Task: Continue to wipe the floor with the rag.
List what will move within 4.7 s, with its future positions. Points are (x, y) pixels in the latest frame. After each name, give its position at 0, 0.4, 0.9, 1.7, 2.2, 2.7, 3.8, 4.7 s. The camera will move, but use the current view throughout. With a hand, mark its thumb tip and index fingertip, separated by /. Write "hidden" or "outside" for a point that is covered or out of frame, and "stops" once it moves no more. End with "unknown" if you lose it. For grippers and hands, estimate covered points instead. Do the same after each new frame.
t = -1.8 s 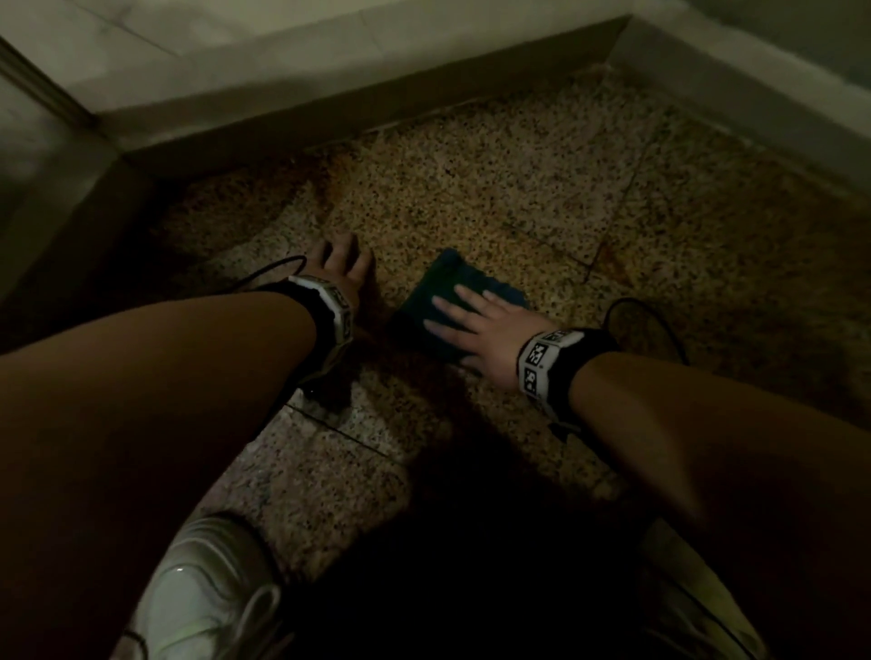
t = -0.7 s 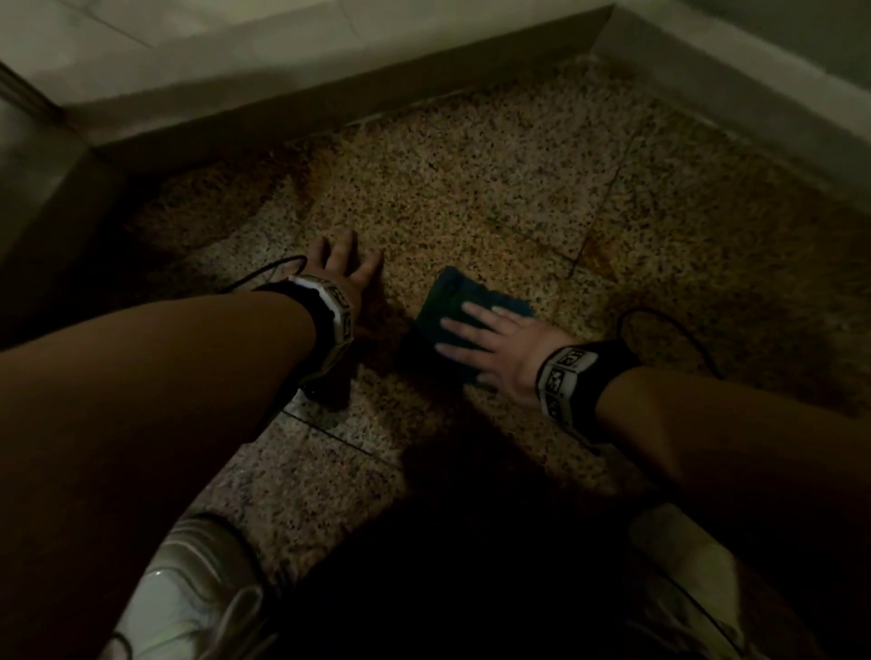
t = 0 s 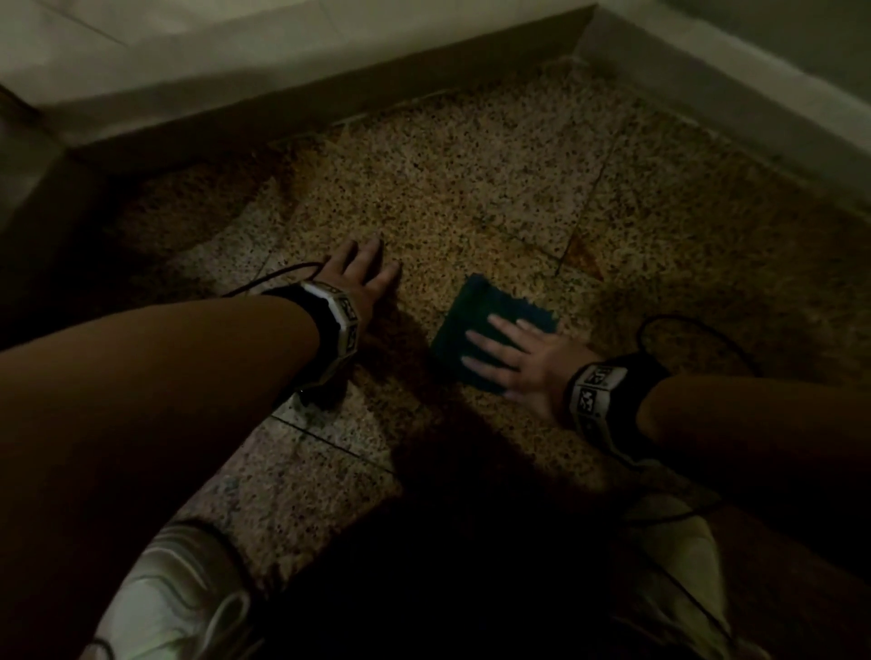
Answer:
teal folded rag: (491, 335) (516, 284) (522, 312) (564, 275) (565, 278) (562, 276) (568, 374) (608, 412)
left hand: (370, 347)/(394, 260) (396, 354)/(419, 268) (401, 350)/(420, 269) (417, 356)/(437, 275) (427, 356)/(411, 280) (512, 337)/(492, 251) (491, 355)/(500, 281) (532, 387)/(547, 308)
right hand: (501, 397)/(482, 355) (507, 331)/(486, 288) (532, 386)/(507, 325) (543, 318)/(534, 272) (543, 324)/(531, 276) (564, 313)/(569, 267) (536, 406)/(552, 358) (593, 451)/(587, 397)

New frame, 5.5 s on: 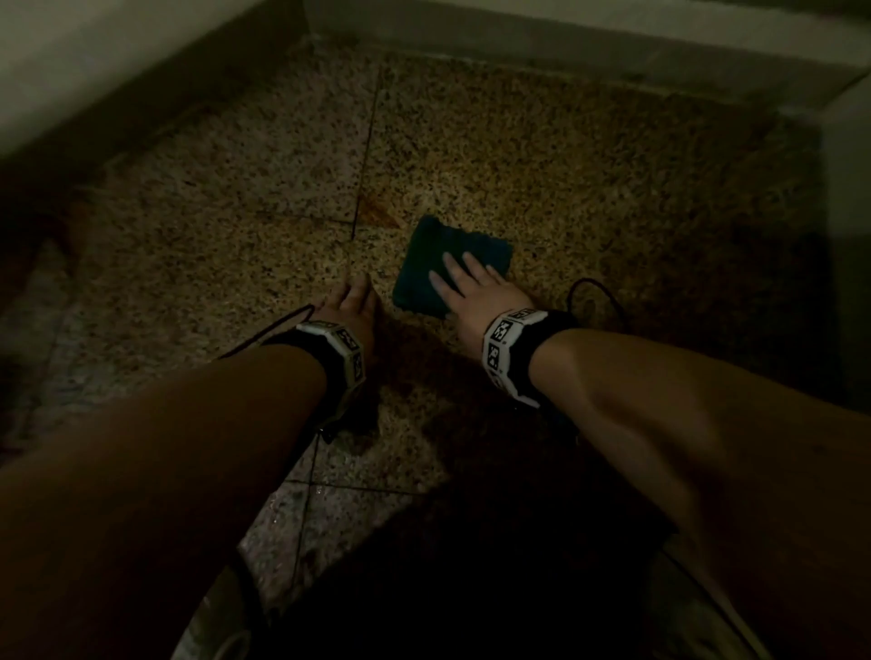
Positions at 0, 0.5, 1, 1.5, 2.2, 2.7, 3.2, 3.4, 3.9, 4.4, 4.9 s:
teal folded rag: (452, 269) (474, 337) (479, 263) (499, 328) (500, 265) (524, 326) (522, 292) (522, 267) (548, 345) (557, 264) (589, 359)
left hand: (377, 360)/(372, 288) (388, 352)/(385, 281) (378, 377)/(385, 285) (398, 353)/(400, 276) (421, 354)/(402, 291) (431, 357)/(410, 289) (443, 339)/(435, 268) (441, 337)/(433, 270) (449, 342)/(459, 269) (471, 346)/(462, 272) (510, 355)/(508, 275)
right hand: (449, 312)/(430, 272) (473, 372)/(448, 324) (461, 294)/(459, 252) (515, 377)/(478, 332) (486, 299)/(478, 257) (542, 384)/(502, 330) (500, 326)/(489, 278) (492, 299)/(490, 257) (528, 393)/(518, 343) (531, 298)/(530, 259) (560, 405)/(562, 351)

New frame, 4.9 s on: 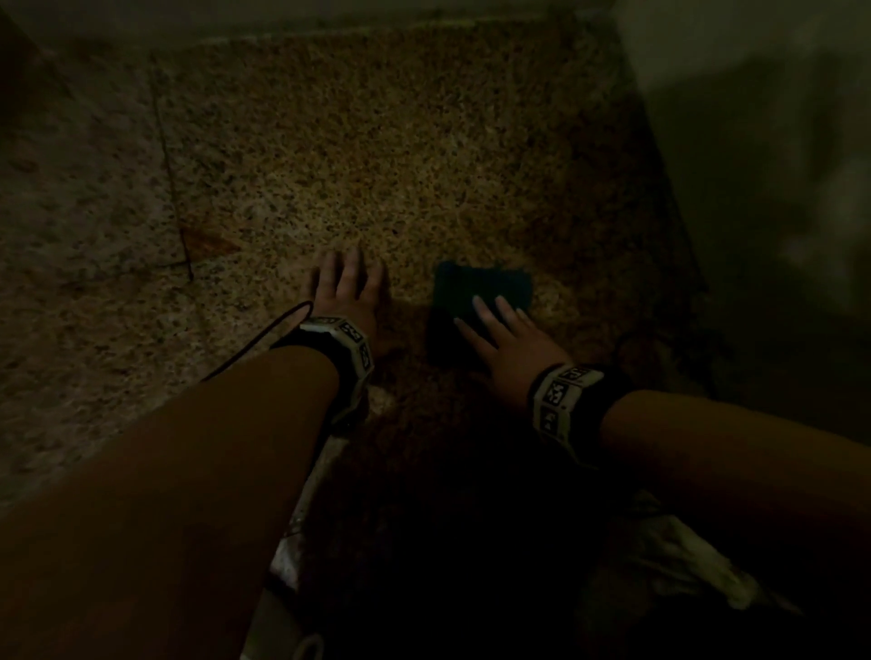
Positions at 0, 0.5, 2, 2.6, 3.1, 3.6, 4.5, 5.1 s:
teal folded rag: (480, 316) (467, 235) (535, 272) (545, 209) (585, 277) (591, 203) (633, 222) (654, 237)
left hand: (404, 340)/(376, 260) (384, 365)/(378, 266) (450, 326)/(412, 250) (426, 340)/(428, 251) (488, 321)/(461, 240) (490, 335)/(479, 254) (505, 333)/(497, 262) (502, 336)/(486, 274)
right hand: (469, 369)/(455, 316) (435, 274)/(435, 224) (535, 308)/(505, 270) (535, 243)/(513, 205) (562, 316)/(554, 271) (570, 233)/(558, 199) (627, 259)/(597, 216) (662, 270)/(624, 237)

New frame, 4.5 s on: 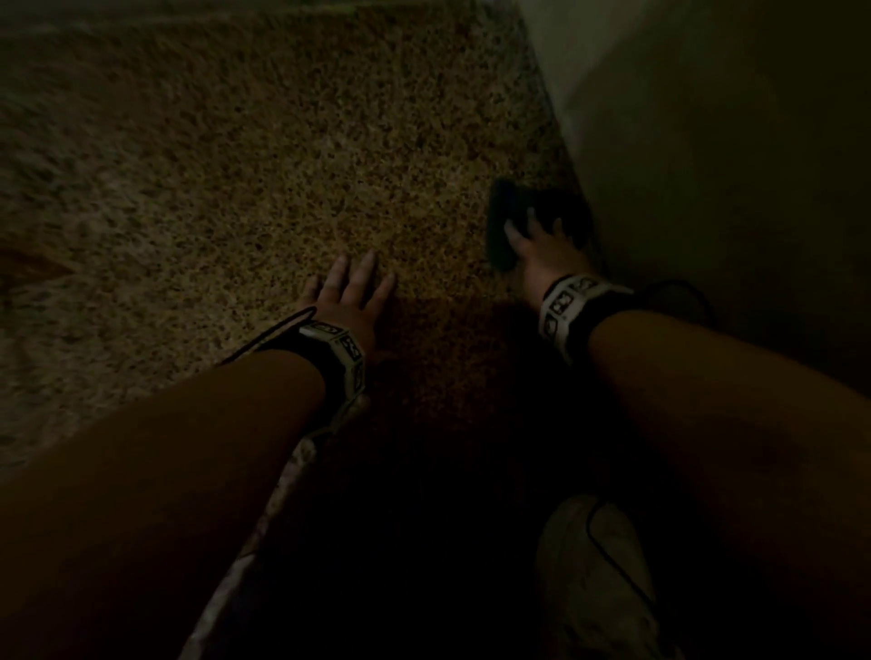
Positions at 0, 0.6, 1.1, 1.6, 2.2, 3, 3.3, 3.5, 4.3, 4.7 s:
teal folded rag: (539, 229) (560, 245) (561, 257) (562, 272) (560, 274) (522, 377) (497, 312) (492, 367) (429, 322) (429, 420)
left hand: (394, 356)/(388, 276) (381, 362)/(368, 291) unknown
right hand: (533, 269)/(503, 223) (568, 282)/(532, 245) unknown

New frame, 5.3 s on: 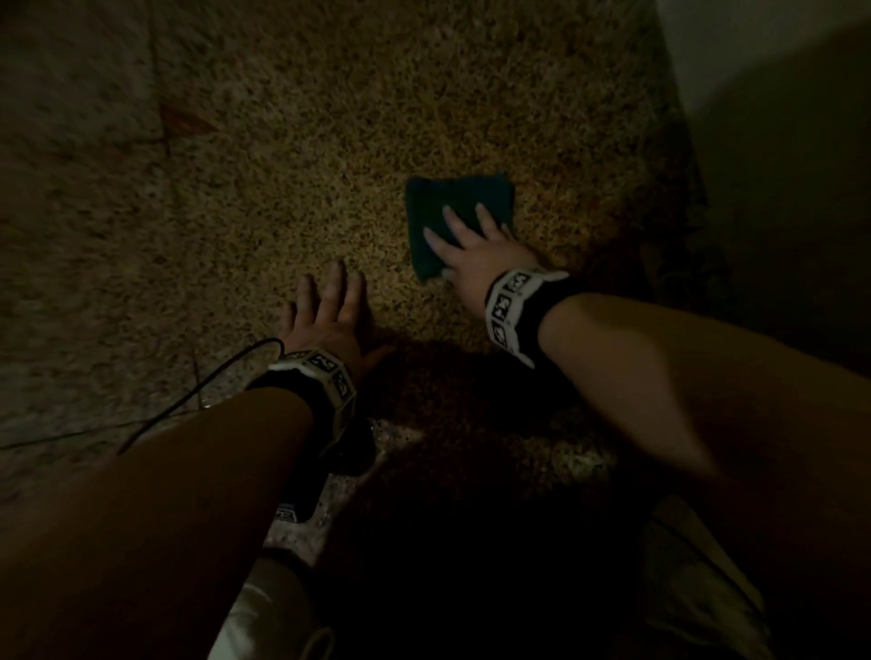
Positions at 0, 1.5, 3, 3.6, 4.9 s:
teal folded rag: (461, 226) (421, 319) (388, 306) (362, 281) (314, 323)
left hand: (395, 344)/(358, 270) (408, 364)/(452, 308) (389, 351)/(419, 286) (370, 332)/(394, 264) (305, 384)/(345, 314)
right hand: (447, 267)/(425, 231) (525, 273)/(527, 221) (486, 277)/(498, 228) (485, 277)/(498, 229) (472, 292)/(460, 238)

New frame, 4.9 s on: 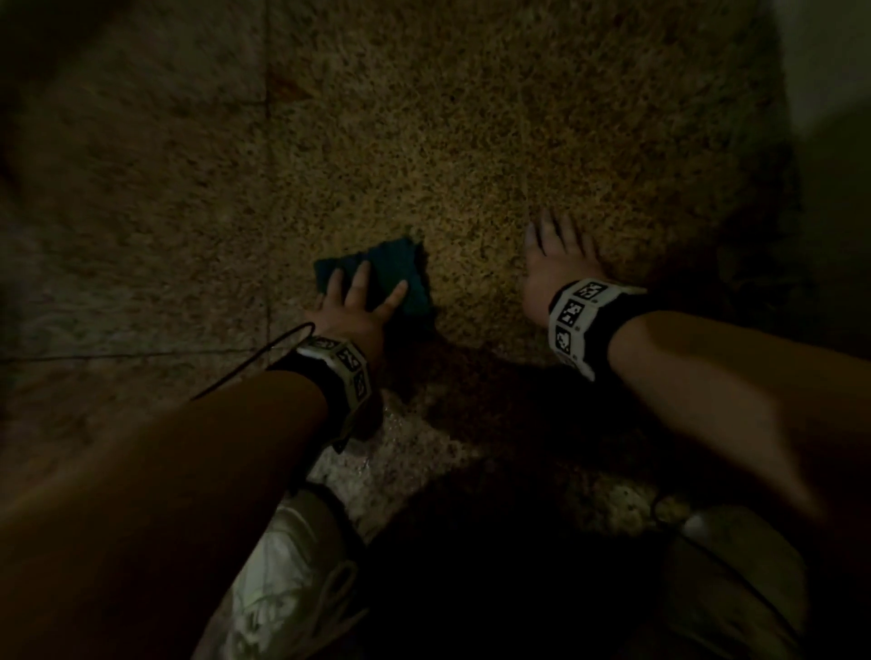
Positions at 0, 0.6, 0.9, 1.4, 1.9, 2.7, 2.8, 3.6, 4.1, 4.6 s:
teal folded rag: (374, 287) (351, 258) (348, 244) (302, 313) (295, 274) (261, 314) (261, 317) (220, 255) (195, 346) (181, 262)
left hand: (359, 343)/(404, 283) (331, 296)/(382, 244) (326, 296)/(379, 234) (279, 366)/(331, 307) (291, 327)/(322, 261) (249, 367)/(286, 309) (251, 371)/(285, 311) (208, 314)/(244, 244) (180, 406)/(215, 337) (164, 319)/(205, 250)
right hand: (529, 276)/(524, 221) (447, 285)/(444, 234) (445, 267)/(444, 226) (367, 245)/(360, 207) (369, 261)/(342, 215) (326, 241)/(294, 206) (329, 260)/(296, 217) (320, 260)/(294, 216) (266, 273)/(237, 223) (251, 280)/(238, 234)

